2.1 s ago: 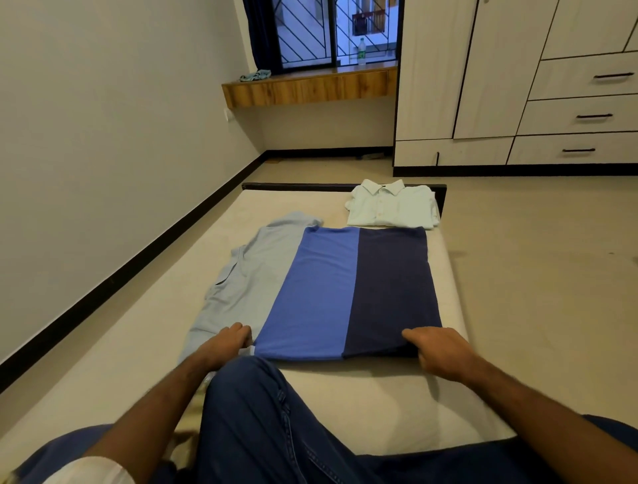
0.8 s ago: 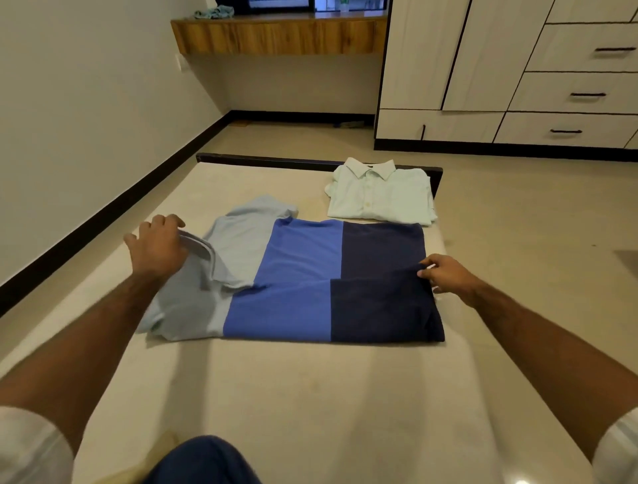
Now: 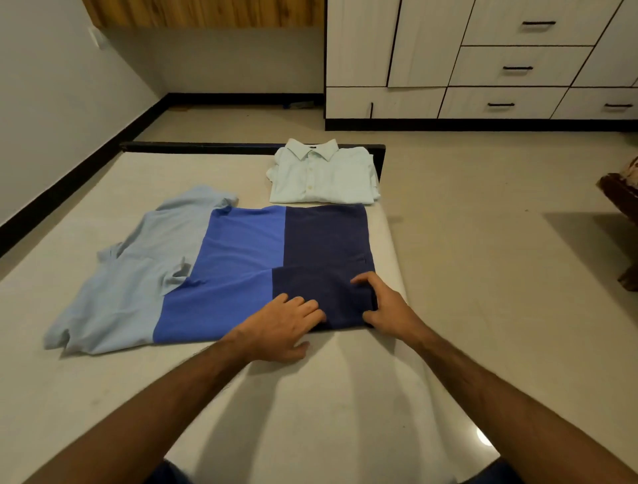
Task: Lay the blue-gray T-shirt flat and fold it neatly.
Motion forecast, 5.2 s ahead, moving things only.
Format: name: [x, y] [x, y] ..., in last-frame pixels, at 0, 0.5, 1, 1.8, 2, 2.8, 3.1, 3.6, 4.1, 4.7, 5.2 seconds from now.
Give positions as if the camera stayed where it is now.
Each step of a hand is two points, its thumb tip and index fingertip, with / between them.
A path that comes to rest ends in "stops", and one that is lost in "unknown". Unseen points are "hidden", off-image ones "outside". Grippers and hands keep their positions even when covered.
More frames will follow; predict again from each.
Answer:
left hand: [307, 334]/[318, 319] [287, 316]/[297, 304] [314, 322]/[319, 311] [354, 306]/[353, 296] [352, 309]/[353, 301] [372, 295]/[366, 286] [379, 309]/[371, 300] [380, 323]/[373, 318] [226, 334]/[261, 308] [229, 336]/[266, 303] [84, 354]/[111, 309]
right hand: [369, 319]/[354, 288] [369, 316]/[372, 288] [367, 329]/[376, 295] [370, 328]/[377, 286] [377, 316]/[378, 283] [374, 292]/[378, 279] [386, 294]/[383, 287] [388, 288]/[393, 268] [348, 281]/[349, 266] [355, 258]/[343, 246] [239, 330]/[239, 299]

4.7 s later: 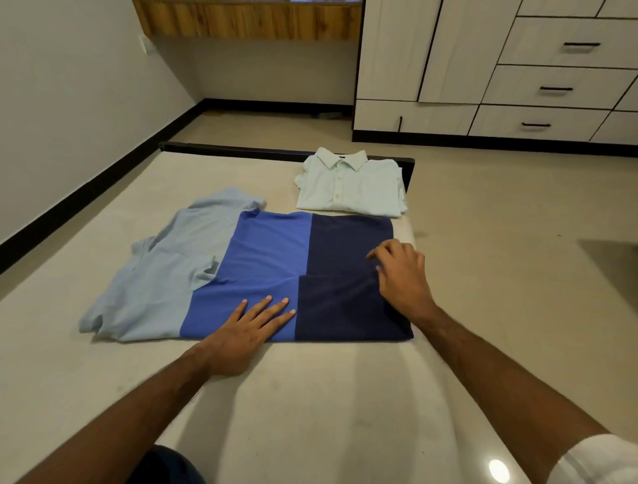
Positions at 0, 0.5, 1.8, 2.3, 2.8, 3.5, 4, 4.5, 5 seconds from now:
blue-gray, blue and navy striped polo shirt: [259, 274] [259, 274] [251, 274] [254, 272] [257, 269] [254, 277] [258, 282] [249, 329] [253, 335]
left hand: [251, 337]/[289, 307] [114, 340]/[142, 299] [114, 310]/[122, 299] [125, 292]/[131, 294] [129, 286]/[125, 287] [164, 329]/[194, 290] [161, 342]/[188, 304] [132, 399]/[172, 366] [163, 343]/[182, 339]
right hand: [381, 270]/[370, 257] [262, 332]/[262, 301] [181, 244]/[173, 241] [188, 307]/[169, 300] [202, 314]/[184, 307] [339, 325]/[308, 293] [352, 346]/[324, 308] [371, 409]/[330, 366] [356, 412]/[333, 366]

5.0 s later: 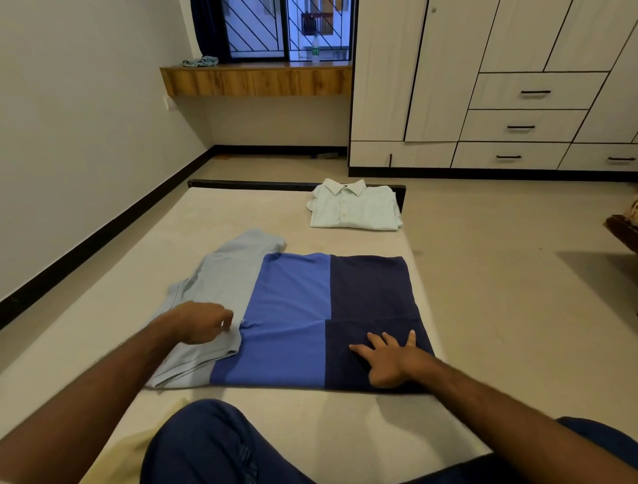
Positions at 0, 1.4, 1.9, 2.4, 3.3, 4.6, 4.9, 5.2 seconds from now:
blue-gray, blue and navy striped polo shirt: [287, 319] [289, 320] [284, 334] [282, 335] [268, 331] [276, 334] [284, 334] [284, 334]
left hand: [217, 326]/[229, 325] [222, 259]/[231, 252] [223, 311]/[229, 300] [213, 317]/[218, 301] [180, 318]/[188, 310] [187, 298]/[188, 287] [281, 326]/[284, 309] [343, 327]/[352, 311]
right hand: [376, 373]/[353, 343] [370, 267]/[358, 260] [397, 321]/[365, 302] [389, 310]/[371, 300] [210, 307]/[215, 310] [262, 302]/[258, 296] [324, 310]/[324, 295] [390, 311]/[391, 291]

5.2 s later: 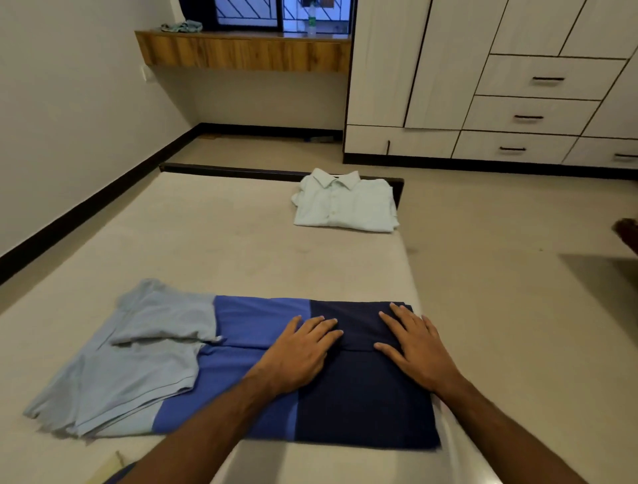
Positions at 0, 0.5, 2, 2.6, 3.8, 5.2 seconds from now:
blue-gray, blue and navy striped polo shirt: [249, 364] [263, 362] [216, 361] [204, 371] [273, 354] [279, 313]
left hand: [324, 354]/[335, 333] [371, 356]/[374, 335] [259, 295]/[275, 301] [206, 322]/[206, 306] [290, 328]/[299, 320] [249, 265]/[259, 252]
right hand: [380, 339]/[382, 310] [418, 331]/[417, 330] [266, 302]/[266, 302] [312, 325]/[314, 316] [301, 290]/[308, 277] [304, 290]/[303, 270]

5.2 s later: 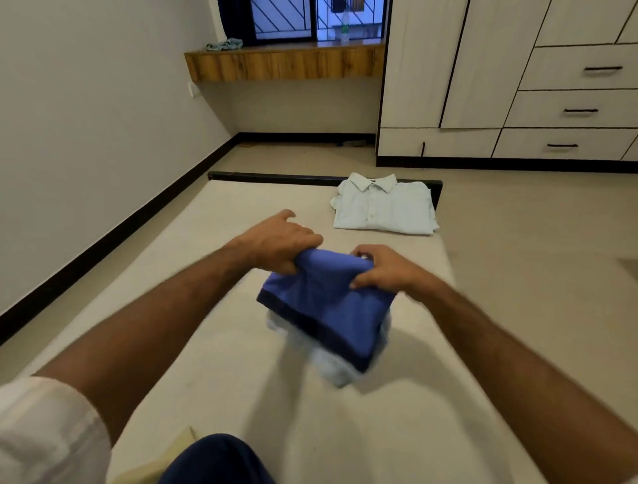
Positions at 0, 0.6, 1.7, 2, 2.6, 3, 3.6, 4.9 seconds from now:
blue-gray, blue and navy striped polo shirt: [327, 309] [340, 334] stops
left hand: [299, 265]/[309, 253] [302, 388]/[310, 371] [338, 322]/[338, 321] [341, 320]/[340, 319] [336, 321]/[340, 326] [344, 326]/[338, 326] [323, 297]/[329, 294] [335, 303]/[336, 301]
right hand: [352, 288]/[350, 270] [394, 386]/[374, 363] [353, 318]/[352, 322] [350, 323]/[348, 323] [354, 326]/[348, 324] [350, 326]/[348, 325] [355, 301]/[356, 301] [343, 311]/[345, 305]

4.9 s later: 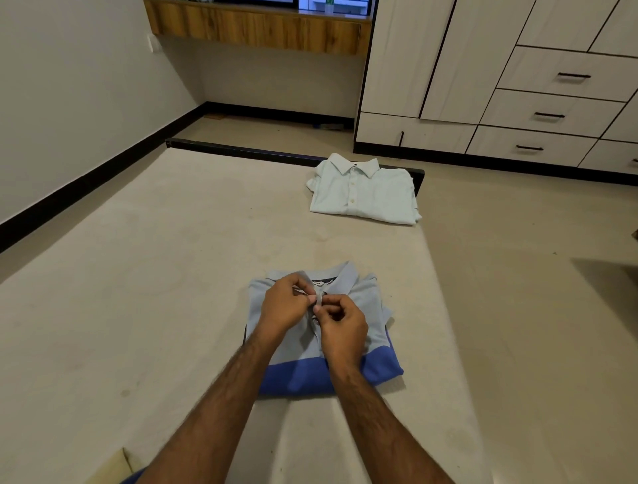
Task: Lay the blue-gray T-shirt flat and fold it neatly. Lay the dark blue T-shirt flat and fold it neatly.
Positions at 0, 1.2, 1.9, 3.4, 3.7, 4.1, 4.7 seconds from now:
blue-gray, blue and navy striped polo shirt: [319, 334] [318, 335] [321, 334] [276, 168] [273, 177] stops
left hand: [311, 297]/[312, 294] [308, 300]/[312, 301] [314, 288]/[307, 286] [240, 170]/[230, 177] [229, 197]/[228, 199] [248, 241]/[237, 225] outside
right hand: [319, 306]/[322, 299] [318, 302]/[321, 301] [324, 290]/[319, 285] [304, 171]/[324, 171] [303, 197]/[312, 186] [279, 244]/[291, 228] [149, 387]/[157, 376]

